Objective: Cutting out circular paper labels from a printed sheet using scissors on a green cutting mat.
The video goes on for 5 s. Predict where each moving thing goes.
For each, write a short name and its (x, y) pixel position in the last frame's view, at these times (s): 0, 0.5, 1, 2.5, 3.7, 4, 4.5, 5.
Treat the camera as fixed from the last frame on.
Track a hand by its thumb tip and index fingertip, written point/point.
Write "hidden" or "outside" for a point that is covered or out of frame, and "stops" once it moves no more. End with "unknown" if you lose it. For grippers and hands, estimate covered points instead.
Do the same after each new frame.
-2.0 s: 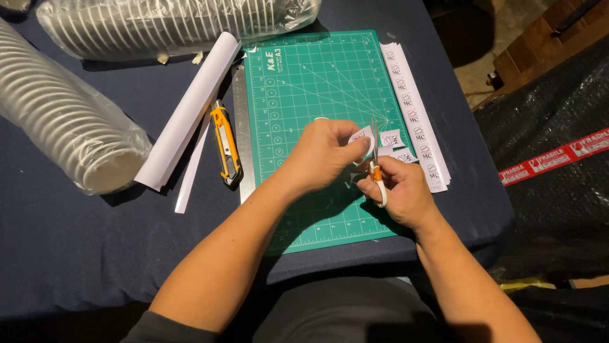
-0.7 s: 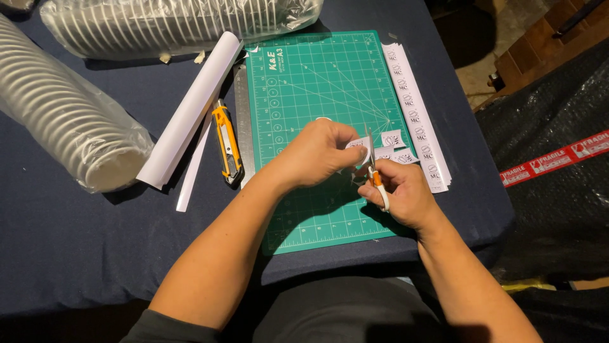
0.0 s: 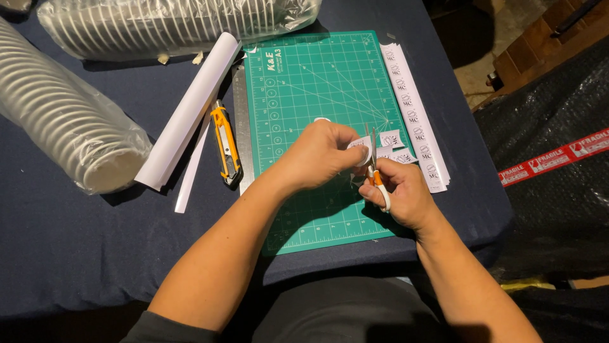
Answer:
white printed paper label: (361, 149) (360, 148) (370, 139) (374, 136) (372, 133) (371, 134) (374, 140) (372, 139)
left hand: (363, 152)/(364, 161) (362, 150)/(365, 160) (374, 152)/(373, 158) (373, 139)/(377, 149) (370, 135)/(376, 146) (371, 138)/(374, 151) (373, 143)/(374, 155) (372, 146)/(375, 157)
right hand: (357, 187)/(363, 185) (356, 185)/(362, 184) (361, 180)/(366, 174) stops

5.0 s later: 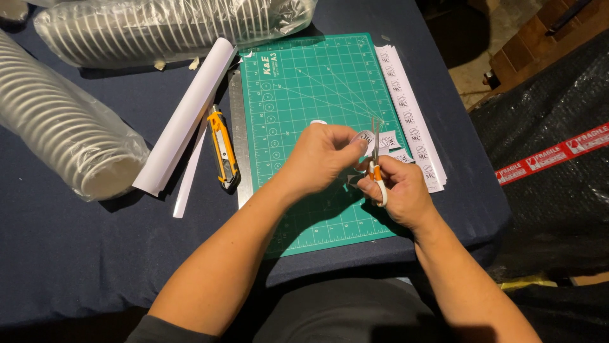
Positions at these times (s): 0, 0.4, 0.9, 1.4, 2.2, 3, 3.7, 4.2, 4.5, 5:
orange and white scissors: (375, 166) (374, 166) (372, 166) (371, 167) (369, 168) (370, 168) (370, 169) (375, 164) (400, 151) (423, 184)
white printed paper label: (366, 141) (363, 142) (361, 144) (360, 146) (356, 146) (357, 147) (355, 147) (356, 145) (358, 144) (333, 128)
left hand: (367, 147)/(370, 158) (366, 147)/(369, 159) (359, 150)/(360, 160) (356, 151)/(359, 161) (352, 153)/(352, 162) (354, 152)/(358, 163) (354, 151)/(357, 162) (353, 148)/(356, 160) (347, 144)/(355, 158) (329, 129)/(324, 132)
right hand: (357, 180)/(360, 172) (356, 182)/(360, 175) (357, 184)/(361, 177) (355, 182)/(360, 178) (354, 187)/(357, 176) (355, 187)/(356, 177) (353, 187)/(355, 175) (356, 180)/(361, 167) (378, 158)/(380, 148) (401, 192)/(404, 179)

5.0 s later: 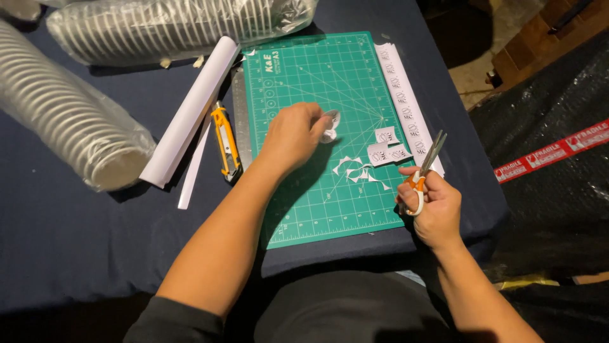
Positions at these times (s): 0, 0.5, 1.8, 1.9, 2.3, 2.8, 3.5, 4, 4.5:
orange and white scissors: (420, 176) (434, 169) (438, 169) (435, 169) (432, 166) (426, 165) (416, 165) (376, 170) (384, 170)
white printed paper label: (331, 120) (323, 134) stops
white printed paper label: (379, 154) (379, 154) (379, 154) (383, 158) (401, 172) (384, 145) (386, 138) (397, 142) (389, 133)
left hand: (328, 122)/(323, 126) (378, 156)/(374, 147) (397, 180)/(411, 175) (397, 177)/(411, 173) (397, 166)/(403, 163) (389, 144)/(386, 133) (382, 134)/(376, 133) (391, 140)/(393, 145) (388, 131)/(389, 137)
right hand: (398, 184)/(401, 171) (407, 173)/(417, 157) (411, 174)/(419, 160) (406, 176)/(416, 161) (404, 177)/(412, 159) (392, 177)/(405, 151) (391, 176)/(404, 152) (365, 187)/(368, 181) (380, 183)/(371, 170)

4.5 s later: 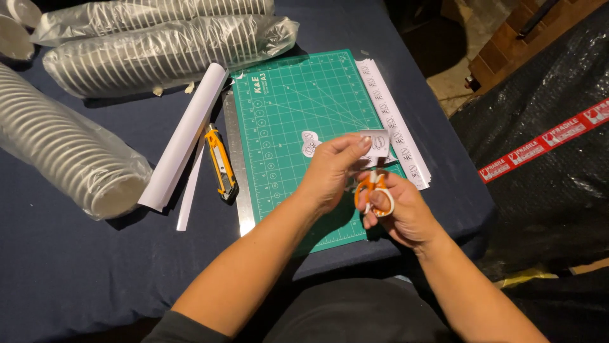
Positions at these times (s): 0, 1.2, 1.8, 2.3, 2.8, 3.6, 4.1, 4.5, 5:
orange and white scissors: (373, 179) (417, 132) (396, 155) (384, 179) (387, 179) (388, 181) (387, 182) stops
white printed paper label: (375, 144) (371, 149) (372, 149) (365, 148) (374, 159) (373, 160) (373, 161) stops
left hand: (373, 142)/(374, 148) (370, 154)/(371, 154) (367, 148)/(371, 159) (366, 143)/(372, 157) (375, 153)/(375, 167) (375, 156)/(373, 169) (375, 158)/(368, 173) stops
right hand: (371, 191)/(362, 180) (389, 142)/(403, 122) (374, 173)/(381, 159) (365, 194)/(369, 194) (367, 194)/(376, 201) (370, 194)/(380, 202) (372, 196)/(382, 202) (371, 200)/(377, 202) (369, 200)/(375, 201)

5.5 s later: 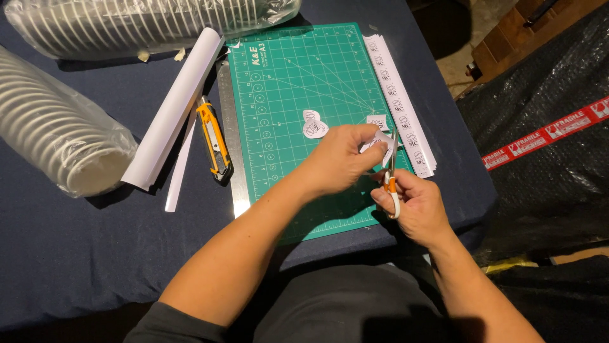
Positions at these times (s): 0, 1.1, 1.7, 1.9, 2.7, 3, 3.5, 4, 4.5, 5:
orange and white scissors: (392, 175) (390, 179) (391, 184) (396, 178) (395, 173) (395, 173) (394, 176) (399, 173) stops
white printed paper label: (380, 148) (376, 156) (375, 163) (383, 153) (387, 147) (387, 147) (386, 149) (393, 140) (399, 144) (398, 144)
left hand: (385, 148)/(379, 161) (382, 157)/(376, 168) (381, 168)/(376, 176) (383, 159)/(379, 168) (391, 149)/(391, 152) (391, 148)/(392, 153) (389, 152)/(392, 155) (389, 147)/(391, 150) (394, 151)/(397, 156) (392, 151)/(395, 156)
right hand: (373, 190)/(375, 184) (374, 198)/(377, 190) (374, 203)/(377, 198) (378, 194)/(382, 193) (377, 188)/(385, 193) (376, 190)/(385, 196) (376, 191)/(383, 192) (379, 187)/(381, 183) (379, 183)/(384, 185) (379, 182)/(389, 190)

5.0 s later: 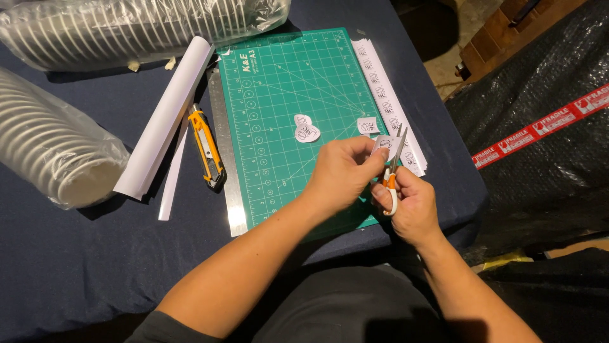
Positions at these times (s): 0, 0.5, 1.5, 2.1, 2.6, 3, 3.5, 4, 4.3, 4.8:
left hand: (382, 153)/(385, 158) (384, 153)/(386, 158) (385, 155)/(386, 164) (378, 155)/(378, 164) (377, 155)/(378, 164) (377, 154)/(378, 163) (382, 158)/(381, 169) (382, 158)/(383, 169) (383, 159)/(384, 169) (378, 158)/(377, 168)

